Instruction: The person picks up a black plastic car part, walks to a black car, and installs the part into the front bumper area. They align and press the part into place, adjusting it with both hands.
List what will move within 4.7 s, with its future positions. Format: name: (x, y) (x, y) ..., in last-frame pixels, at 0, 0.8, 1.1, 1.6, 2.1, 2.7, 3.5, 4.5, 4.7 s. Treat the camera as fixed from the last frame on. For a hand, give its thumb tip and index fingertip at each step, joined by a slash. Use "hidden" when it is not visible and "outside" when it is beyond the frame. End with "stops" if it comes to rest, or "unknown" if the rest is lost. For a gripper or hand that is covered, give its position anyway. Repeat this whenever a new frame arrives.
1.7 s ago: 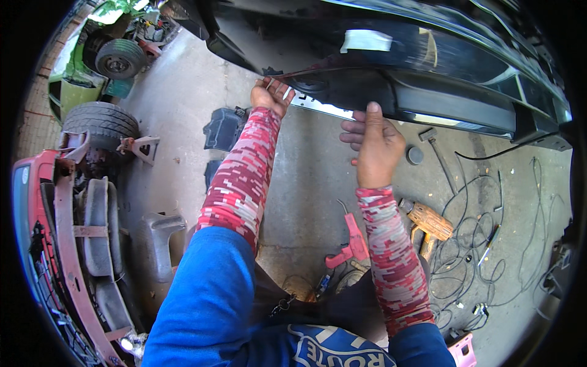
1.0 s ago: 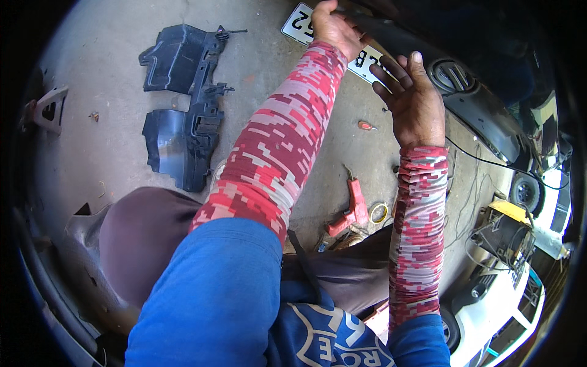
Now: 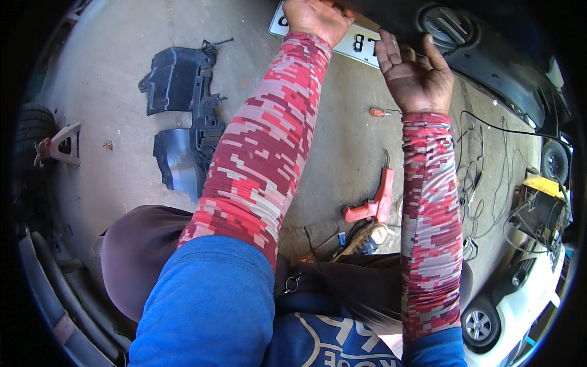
black plastic fog light cover: (436, 23) (423, 29) (430, 37) (425, 39) (400, 20) (490, 29) (519, 29) (513, 27) (506, 21)
left hand: outside outside outside outside outside/(359, 5) (468, 8)/(433, 35) (503, 7)/(481, 39) unknown
right hand: (426, 38)/(412, 31) (404, 49)/(403, 38) (392, 18)/(389, 13) (377, 12)/(378, 13) (433, 55)/(406, 61) (511, 48)/(522, 56) (522, 47)/(531, 61) (525, 56)/(534, 59) (518, 59)/(533, 59)

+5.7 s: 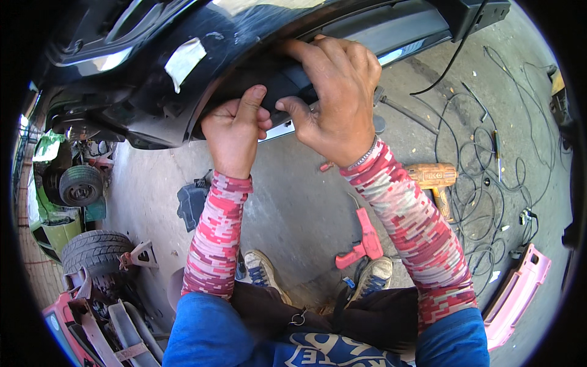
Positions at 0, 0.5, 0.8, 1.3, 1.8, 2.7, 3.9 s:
black plastic fog light cover: (255, 78) (241, 85) (225, 83) (203, 80) (204, 79) (207, 95) (235, 88)
left hand: (260, 86)/(263, 112) (261, 99)/(255, 117) (266, 113)/(236, 117) (250, 110)/(227, 112) (238, 123)/(232, 105) (259, 125)/(232, 126) (269, 115)/(266, 89)
right hand: (288, 100)/(288, 46) (269, 117)/(321, 102) (289, 107)/(296, 108) (260, 120)/(258, 109) (250, 125)/(263, 91) (267, 122)/(267, 93) (287, 112)/(294, 99)

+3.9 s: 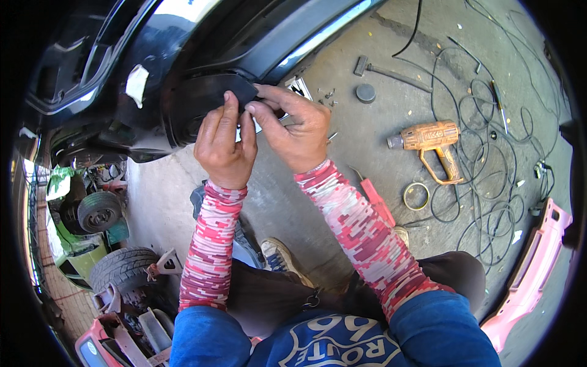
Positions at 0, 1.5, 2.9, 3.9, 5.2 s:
black plastic fog light cover: (204, 97) (196, 91) (198, 97) (216, 88) (187, 104)
left hand: (243, 111)/(233, 90) (207, 92)/(201, 68) (187, 90)/(220, 56) (180, 79)/(214, 47) (178, 93)/(209, 57)
right hand: (255, 105)/(259, 92) (217, 126)/(228, 111) (216, 136)/(229, 118) (218, 134)/(227, 128) (219, 127)/(216, 128)

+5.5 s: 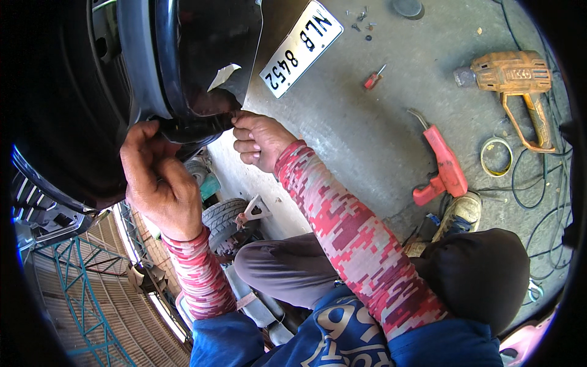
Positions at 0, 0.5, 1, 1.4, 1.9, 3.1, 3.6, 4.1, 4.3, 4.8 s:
black plastic fog light cover: (180, 136) (168, 131) (173, 119) (172, 120) (170, 124) (173, 122) (172, 120) (166, 118) (165, 115) (170, 112)
left hand: (154, 160)/(150, 121) (222, 138)/(206, 136) (218, 112)/(220, 122) (216, 113)/(219, 120) (218, 118)/(220, 123) (179, 129)/(158, 107) (185, 128)/(164, 107) (189, 128)/(163, 118) (191, 125)/(182, 122) (190, 120)/(185, 122)
right hand: (234, 121)/(238, 119) (236, 107)/(240, 111) (238, 105)/(234, 108) (234, 104)/(229, 116) (235, 106)/(244, 111) (204, 131)/(204, 115) (205, 123)/(191, 109) (208, 119)/(198, 105) (206, 120)/(196, 105) (209, 123)/(204, 112)

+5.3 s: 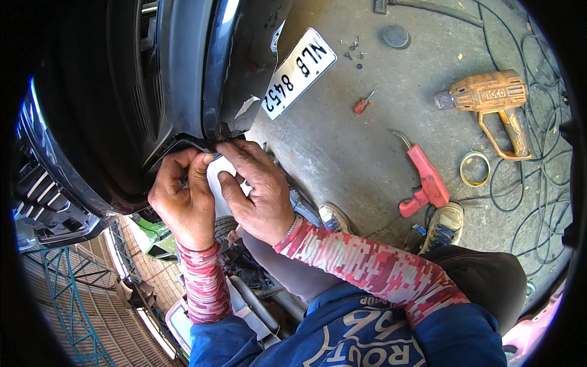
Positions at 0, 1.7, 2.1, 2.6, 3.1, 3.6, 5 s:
black plastic fog light cover: (182, 147) (171, 161) (174, 156) (191, 156) (184, 144) (182, 141) (166, 152)
left hand: (204, 152)/(197, 157) (214, 162)/(207, 159) (216, 161)/(209, 162) (200, 168)/(190, 150) (195, 158)/(188, 159) (199, 144)/(196, 149) (215, 141)/(213, 143)
right hand: (226, 175)/(223, 143) (219, 170)/(206, 149) (227, 160)/(218, 144) (221, 165)/(218, 141) (215, 178)/(216, 147) (224, 145)/(242, 132) (233, 147)/(237, 133)

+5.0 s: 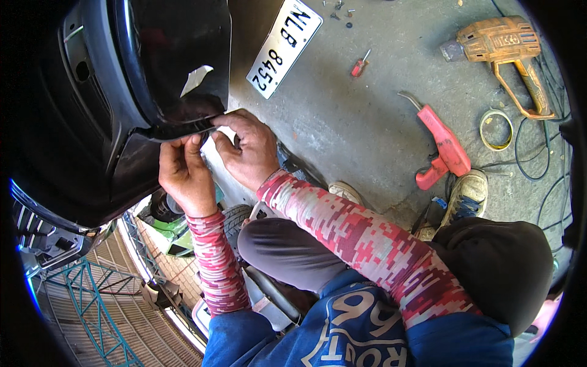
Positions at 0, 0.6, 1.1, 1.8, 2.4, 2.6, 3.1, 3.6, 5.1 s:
black plastic fog light cover: (145, 158) (143, 150) (141, 145) (146, 150) (151, 156) (152, 156) (152, 162) (157, 158) (149, 170)
left hand: (194, 136)/(193, 138) (191, 139)/(190, 141) (191, 136)/(190, 134) (191, 139)/(191, 136) (210, 132)/(209, 136) (212, 133)/(209, 135) (215, 136)/(211, 138) (212, 130)/(208, 130) (183, 153)/(189, 161)
right hand: (216, 138)/(218, 123) (204, 148)/(211, 122) (206, 143)/(208, 118) (227, 132)/(226, 116) (222, 125)/(217, 123) (222, 123)/(217, 123) (220, 121)/(217, 124) (221, 124)/(218, 127) (185, 156)/(245, 59)

